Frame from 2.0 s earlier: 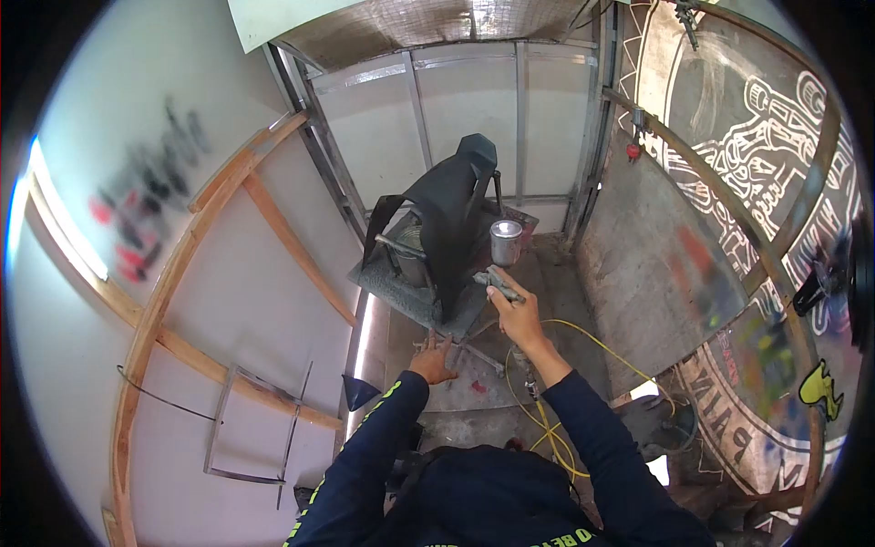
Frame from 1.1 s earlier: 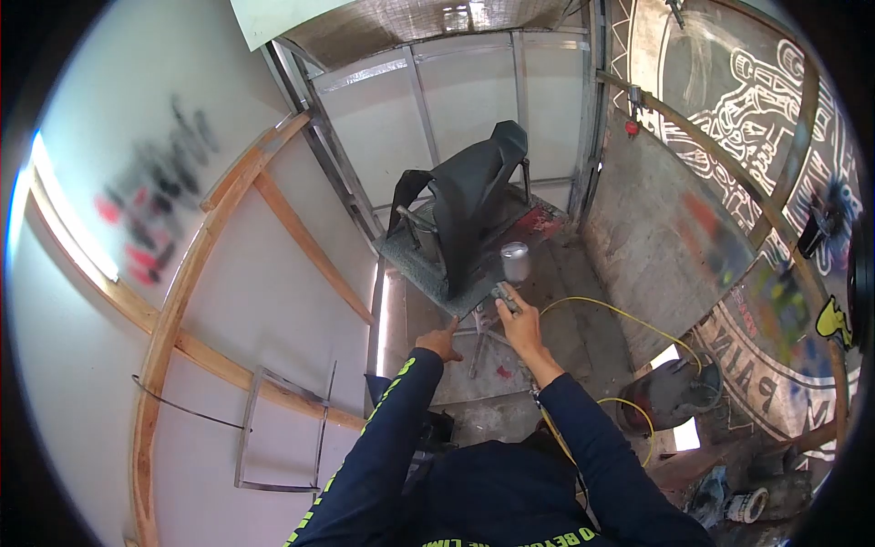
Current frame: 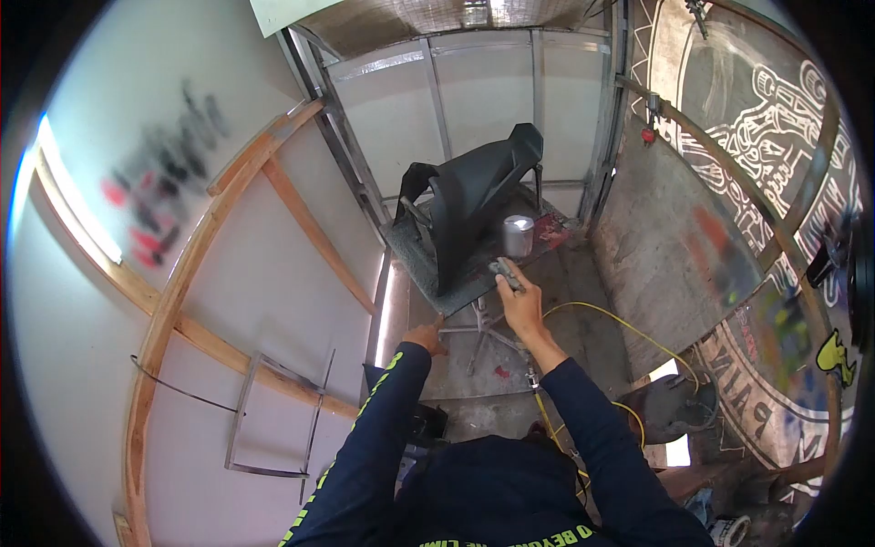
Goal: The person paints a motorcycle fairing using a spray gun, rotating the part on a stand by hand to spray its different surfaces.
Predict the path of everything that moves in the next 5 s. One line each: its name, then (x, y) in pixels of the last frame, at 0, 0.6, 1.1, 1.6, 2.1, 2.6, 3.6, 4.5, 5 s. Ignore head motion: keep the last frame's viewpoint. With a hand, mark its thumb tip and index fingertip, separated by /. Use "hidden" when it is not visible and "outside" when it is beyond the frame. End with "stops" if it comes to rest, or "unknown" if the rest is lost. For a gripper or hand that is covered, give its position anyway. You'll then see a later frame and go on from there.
silver spray gun with paint cup: (513, 263) (484, 264) (534, 240) (477, 252) (492, 238) (545, 194) (504, 206) (449, 142) (454, 201)
black motorcycle fairing: (470, 193) (467, 190) (469, 191) (460, 189) (464, 190) (467, 194) (460, 198) (451, 202) (472, 188)
swivel painting stand with rectangular top: (473, 271) (469, 268) (478, 264) (497, 257) (468, 267) (483, 258) (476, 265) stops
left hand: (445, 351)/(441, 309) (440, 351)/(435, 309) (436, 348)/(428, 306) (438, 350)/(431, 306) (433, 347)/(424, 303) (424, 343)/(413, 302) (427, 339)/(412, 300) (429, 340)/(415, 303) (423, 337)/(411, 300)
right hand: (501, 273)/(506, 255) (473, 279)/(474, 262) (518, 246)/(524, 231) (466, 265)/(470, 246) (479, 248)/(481, 231) (534, 202)/(535, 190) (494, 219)/(493, 200) (441, 152)/(442, 143) (456, 215)/(447, 201)

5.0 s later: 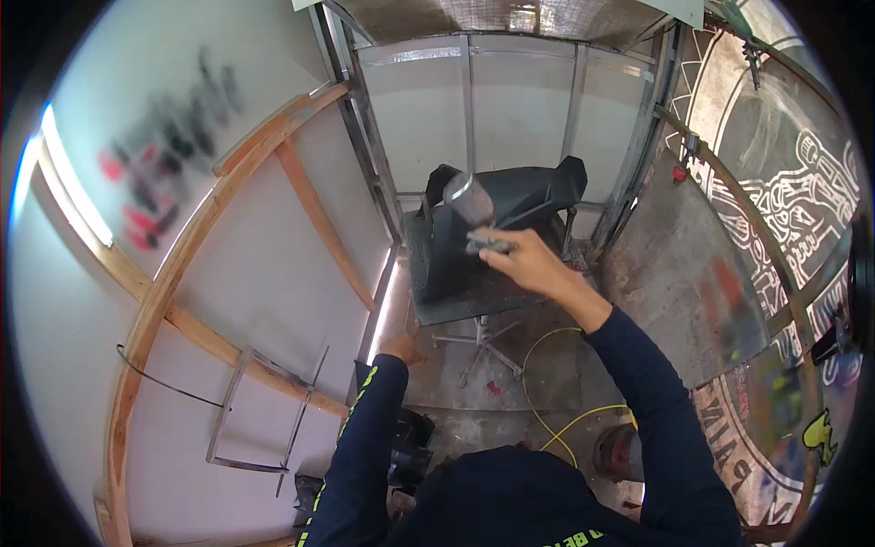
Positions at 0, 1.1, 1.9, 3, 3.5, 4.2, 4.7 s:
silver spray gun with paint cup: (485, 235) (516, 204) (584, 187) (624, 175) (531, 156) (558, 154) (605, 137)
black motorcycle fairing: (498, 208) (479, 216) (488, 214) (492, 208) (482, 214) (483, 213) (491, 208)
swivel painting stand with rectangular top: (485, 289) (494, 284) (507, 283) (506, 278) (497, 283) (498, 280) (502, 277)
left hand: (424, 358)/(417, 318) (425, 352)/(410, 313) (434, 356)/(417, 324) (434, 359)/(421, 329) (436, 358)/(425, 330) (438, 355)/(427, 331) (435, 343)/(423, 330)
right hand: (486, 252)/(477, 233) (515, 218)/(505, 200) (575, 194)/(574, 198) (613, 181)/(614, 170) (521, 167)/(529, 180) (549, 155)/(555, 168) (594, 141)/(598, 139)

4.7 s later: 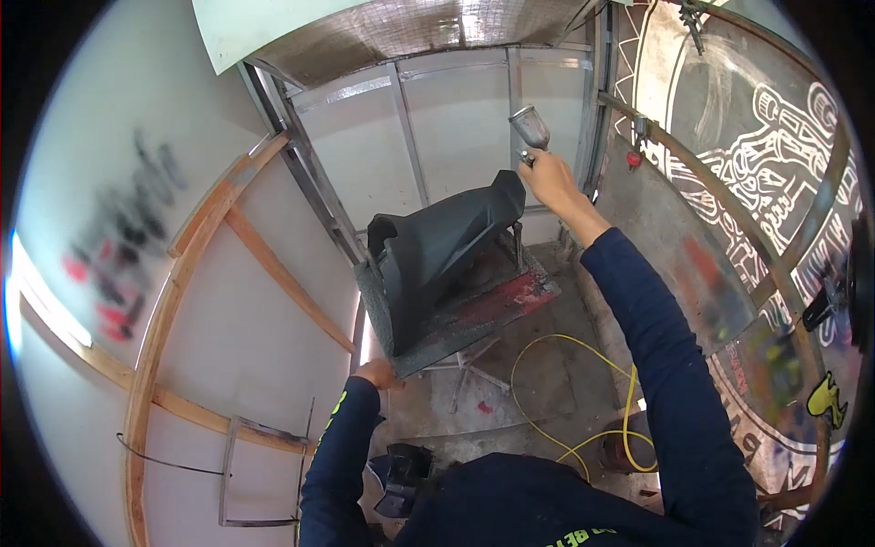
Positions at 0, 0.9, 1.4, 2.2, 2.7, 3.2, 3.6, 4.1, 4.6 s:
silver spray gun with paint cup: (533, 153) (488, 182) (501, 163) (477, 160) (528, 140) (513, 161) (503, 174) (496, 177) (460, 164)
black motorcycle fairing: (436, 245) (432, 248) (435, 243) (434, 241) (445, 235) (439, 225) (430, 225) (421, 229) (421, 222)
swivel painting stand with rectangular top: (459, 312) (455, 315) (450, 315) (453, 312) (460, 311) (451, 335) (446, 318) (435, 311) (436, 304)
left hand: (403, 389)/(391, 377) (366, 311)/(376, 275) (369, 312)/(379, 274) (373, 315)/(382, 278) (384, 316)/(395, 285) (440, 322)/(434, 303) (470, 335)/(477, 290) (501, 330)/(498, 284) (495, 327)/(489, 279)
right hand: (521, 160)/(527, 156) (478, 191)/(484, 200) (493, 174)/(496, 169) (467, 170)/(478, 182) (516, 147)/(518, 136) (497, 163)/(508, 179) (490, 178)/(495, 186) (485, 183)/(490, 192) (447, 169)/(456, 181)

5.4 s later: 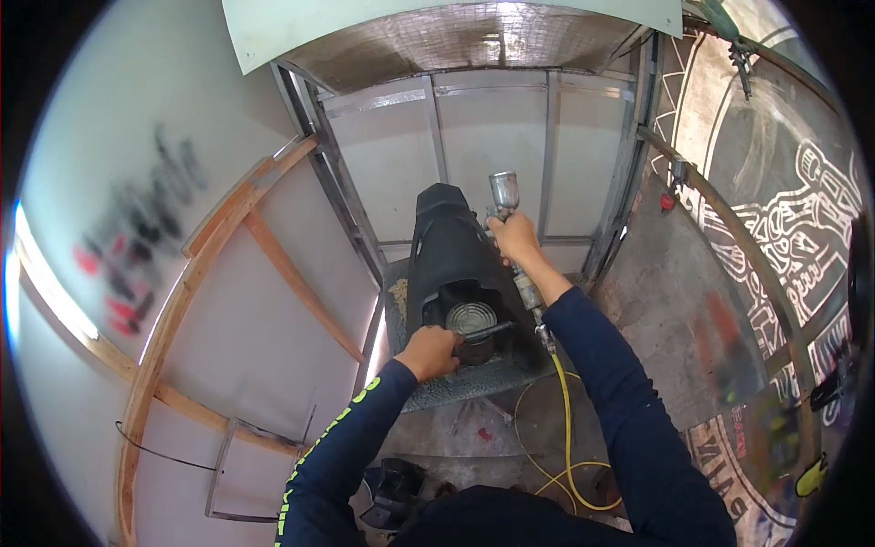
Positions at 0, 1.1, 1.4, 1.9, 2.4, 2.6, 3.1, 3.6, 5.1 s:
silver spray gun with paint cup: (505, 213) (491, 200) (437, 207) (425, 230) (463, 194) (483, 191) (433, 181) (499, 176) (463, 164)
black motorcycle fairing: (453, 254) (445, 257) (432, 267) (426, 276) (434, 259) (444, 259) (437, 257) (449, 253) (450, 253)
right hand: (489, 216)/(499, 232) (475, 207)/(477, 207) (425, 216)/(432, 216) (415, 238)/(430, 248) (445, 203)/(448, 191) (466, 199)/(470, 187) (422, 193)/(428, 186) (483, 183)/(487, 189) (449, 172)/(457, 180)

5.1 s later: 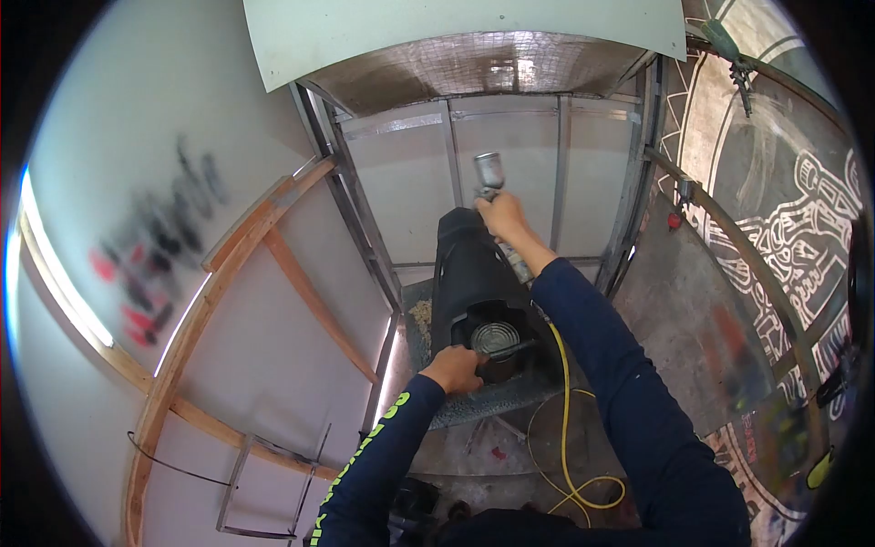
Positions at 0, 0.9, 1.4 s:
silver spray gun with paint cup: (491, 190) (521, 272) (504, 303)
black motorcycle fairing: (477, 275) (455, 293) (460, 295)
swivel painting stand with rectangular top: (488, 386) (471, 388) (463, 365)
left hand: (475, 381)/(484, 356) (482, 367)/(486, 353) (406, 384)/(404, 355)
right hand: (479, 197)/(484, 205) (510, 277)/(508, 271) (491, 313)/(492, 292)

